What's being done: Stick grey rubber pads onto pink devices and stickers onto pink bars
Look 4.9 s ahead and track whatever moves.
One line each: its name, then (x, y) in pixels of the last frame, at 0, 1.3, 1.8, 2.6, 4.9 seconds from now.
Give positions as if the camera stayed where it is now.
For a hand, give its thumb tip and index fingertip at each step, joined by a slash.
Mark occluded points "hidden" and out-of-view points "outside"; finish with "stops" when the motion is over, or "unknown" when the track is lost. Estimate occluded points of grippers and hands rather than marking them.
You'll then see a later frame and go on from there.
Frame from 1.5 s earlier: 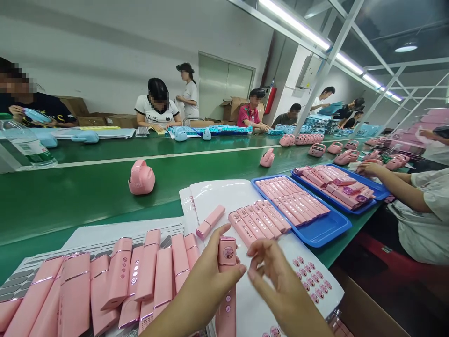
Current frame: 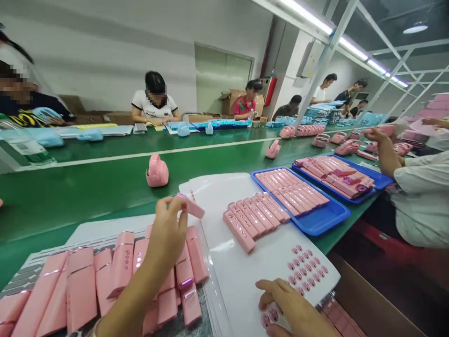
pink bar with buttons: (239, 231) (239, 231) (239, 231) (239, 231) (224, 220)
pink bar with buttons: (190, 206) (235, 280) (236, 281) (224, 238) (334, 207)
left hand: (184, 210)/(188, 209) (241, 237)/(242, 229) (242, 238)/(242, 233) (211, 226)/(203, 213) unknown

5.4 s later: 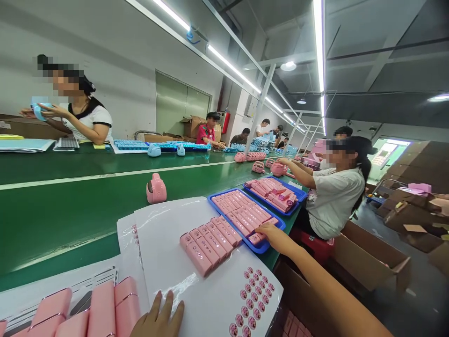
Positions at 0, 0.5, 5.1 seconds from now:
row of pink bars: (211, 243) (211, 243) (249, 214)
right hand: (257, 238)/(255, 233) (260, 229)/(259, 224) (228, 216)/(230, 208)

